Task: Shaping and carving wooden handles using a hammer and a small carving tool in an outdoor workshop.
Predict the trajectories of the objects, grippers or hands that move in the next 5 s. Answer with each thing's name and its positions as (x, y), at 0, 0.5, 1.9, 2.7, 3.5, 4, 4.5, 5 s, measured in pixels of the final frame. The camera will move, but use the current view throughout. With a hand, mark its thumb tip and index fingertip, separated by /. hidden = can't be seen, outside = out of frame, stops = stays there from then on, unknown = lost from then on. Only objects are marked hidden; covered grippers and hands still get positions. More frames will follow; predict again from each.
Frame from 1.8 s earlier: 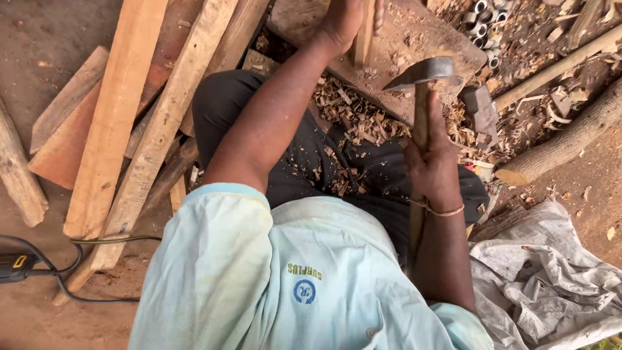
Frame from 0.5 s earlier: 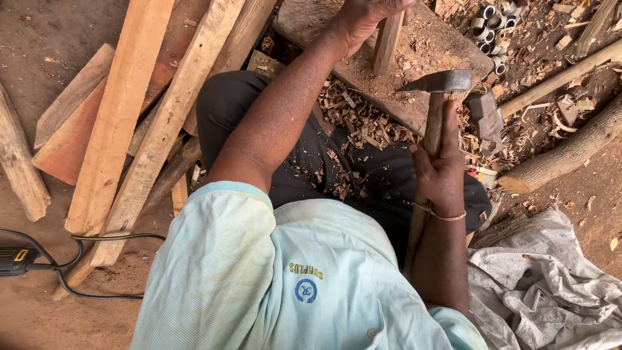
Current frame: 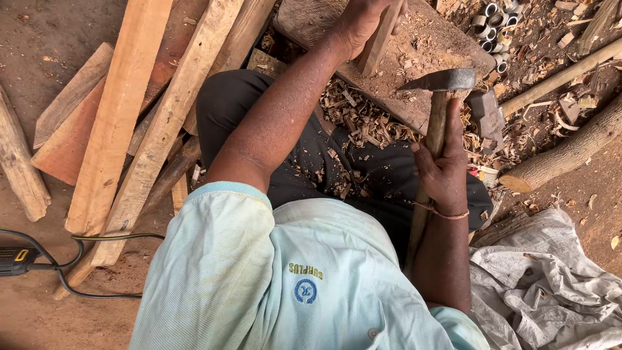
adze hammer with steel head and long wooden handle: (439, 107) (443, 108) (521, 96) (533, 101) (433, 91) (421, 90) (454, 97) (379, 116)
short wooden handle blank: (380, 37) (384, 41) (385, 47) (386, 45) (380, 53) (378, 49) (376, 42) (379, 24)
left hand: (401, 2)/(404, 8) (409, 8)/(412, 2) (415, 9)/(407, 26) (413, 5)/(402, 21) (404, 10)/(400, 20) (401, 5)/(403, 18) (398, 1)/(398, 15) outside
right hand: (417, 147)/(459, 98) (416, 147)/(457, 100) (446, 137)/(528, 88) (458, 150)/(551, 106) (435, 144)/(495, 83) (427, 143)/(475, 86) (439, 144)/(500, 96) (395, 132)/(416, 81)

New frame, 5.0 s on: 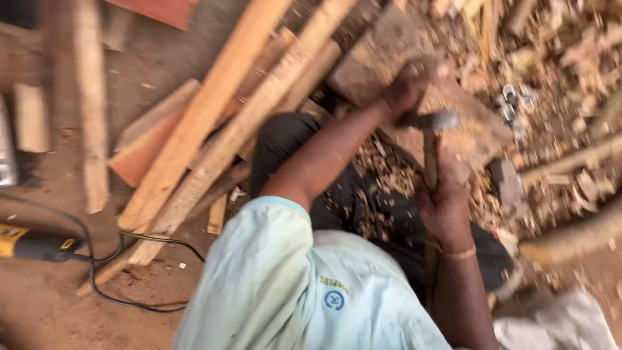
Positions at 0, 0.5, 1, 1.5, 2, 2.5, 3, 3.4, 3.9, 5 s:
adze hammer with steel head and long wooden handle: (431, 148) (431, 171) (428, 182) (440, 147) (440, 147) (440, 147) (440, 147) (440, 147) (440, 147) (467, 155)
short wooden handle blank: (413, 95) (419, 95) (412, 97) (425, 94) hidden hidden hidden (424, 86) hidden (421, 117)
left hand: (443, 76)/(444, 81) (436, 67)/(439, 75) (429, 67)/(430, 72) (443, 76)/(442, 78) (452, 69)/(449, 70) (443, 78)/(443, 74) (452, 65)/(448, 70) (447, 62)/(444, 70) (460, 71)/(451, 82) (437, 92)/(433, 99)
right hand: (423, 181)/(447, 139) (430, 174)/(472, 122) (431, 171)/(464, 128) (407, 146)/(441, 98) (351, 143)/(358, 71) (312, 149)/(335, 99) (489, 22)/outside (457, 148)/(516, 123) (379, 169)/(408, 130) (447, 198)/(481, 155)

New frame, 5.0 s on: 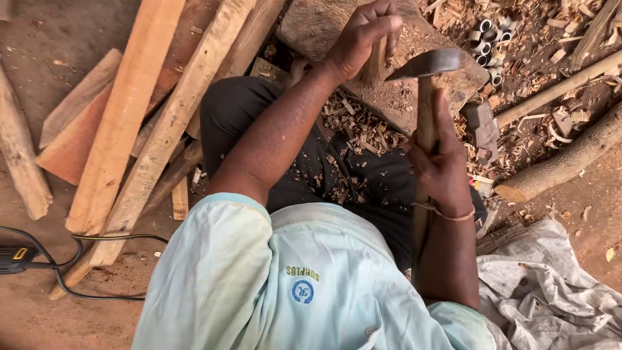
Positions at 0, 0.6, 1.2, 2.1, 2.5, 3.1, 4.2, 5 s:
adze hammer with steel head and long wooden handle: (426, 97) (446, 107) (458, 123) (423, 89) (410, 92) (466, 86) (425, 93) (396, 99)
short wooden handle blank: (377, 53) (371, 58) (372, 58) (375, 66) (368, 72) hidden (374, 58) (376, 52)
left hand: (392, 18)/(389, 28) (379, 21)/(382, 40) (390, 18)/(392, 33) (403, 31)/(392, 41) (401, 39)/(392, 47) (407, 10)/(401, 17) (393, 16)/(395, 30) (390, 14)/(391, 35)
right hand: (412, 147)/(443, 94) (424, 156)/(467, 115) (424, 155)/(471, 110) (418, 134)/(462, 78) (417, 134)/(452, 84) (415, 132)/(437, 74) (424, 137)/(464, 79) (412, 141)/(442, 86)

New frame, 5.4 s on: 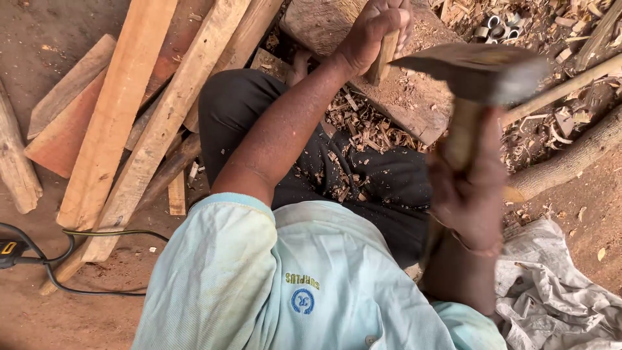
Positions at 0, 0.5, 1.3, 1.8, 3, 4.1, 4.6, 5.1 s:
adze hammer with steel head and long wooden handle: (466, 117) (450, 108) (419, 106) (468, 84) (414, 113) (500, 117) (504, 121) (500, 127)
short wooden handle blank: (385, 52) (388, 45) (385, 39) (387, 47) (398, 44) (389, 56) stops
left hand: (405, 18)/(404, 27) (404, 7)/(403, 17) outside/(405, 13) (415, 9)/(401, 22) outside/(427, 11) (417, 21)/(410, 39) (410, 17)/(410, 32) (408, 18)/(407, 34)
right hand: (433, 157)/(488, 102) (427, 153)/(467, 98) (406, 144)/(441, 98) (439, 133)/(506, 81) (402, 144)/(432, 103) (462, 158)/(534, 125) (452, 159)/(516, 124) (449, 166)/(510, 124)

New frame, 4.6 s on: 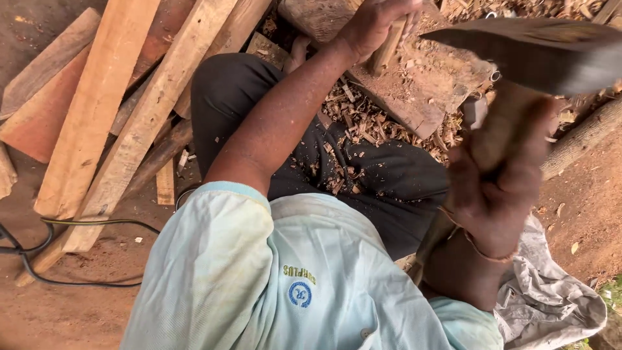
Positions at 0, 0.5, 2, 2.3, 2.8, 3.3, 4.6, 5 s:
adze hammer with steel head and long wooden handle: (512, 112) (506, 119) (428, 106) (437, 104) (436, 103) (443, 97) (442, 105) (480, 91)
short wooden handle blank: (389, 44) (389, 46) (389, 31) (395, 31) (399, 28) (422, 20) (406, 33) (402, 30)
left hand: (414, 4)/(413, 20) (411, 5)/(409, 22) outside outside outside (428, 47)/outside outside outside/(425, 5)
right hand: (455, 151)/(526, 115) (451, 159)/(518, 115) (413, 143)/(449, 95) (415, 139)/(458, 94) (413, 140)/(456, 95) (423, 133)/(466, 92) (420, 144)/(468, 99) (437, 145)/(498, 89)

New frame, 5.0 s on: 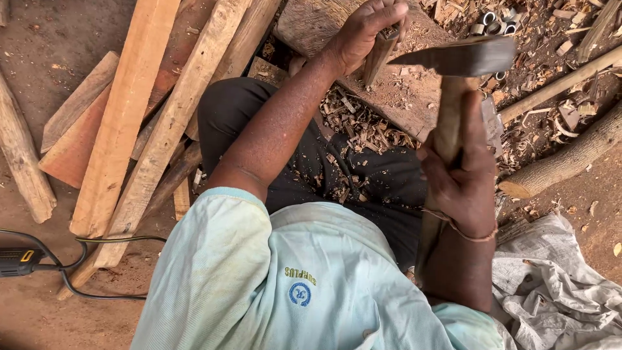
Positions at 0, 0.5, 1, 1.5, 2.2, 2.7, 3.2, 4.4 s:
adze hammer with steel head and long wooden handle: (451, 99) (491, 96) (479, 91) (433, 95) (411, 110) (396, 101) (394, 102) (441, 100)
short wooden handle blank: (381, 53) (376, 52) (372, 55) (367, 54) (377, 61) (374, 60) stops
left hand: (400, 12)/(399, 30) (399, 14)/(401, 22) (387, 19)/(393, 27) (389, 15)/(396, 25) (395, 24)/(403, 15) (402, 26)/(397, 33) (399, 26)/(397, 27) (392, 25)/(395, 19)
right hand: (421, 154)/(464, 95) (435, 150)/(505, 100) (427, 134)/(510, 78) (409, 134)/(443, 88) (404, 147)/(428, 93) (403, 148)/(429, 95) (400, 144)/(418, 91) (416, 140)/(455, 91)

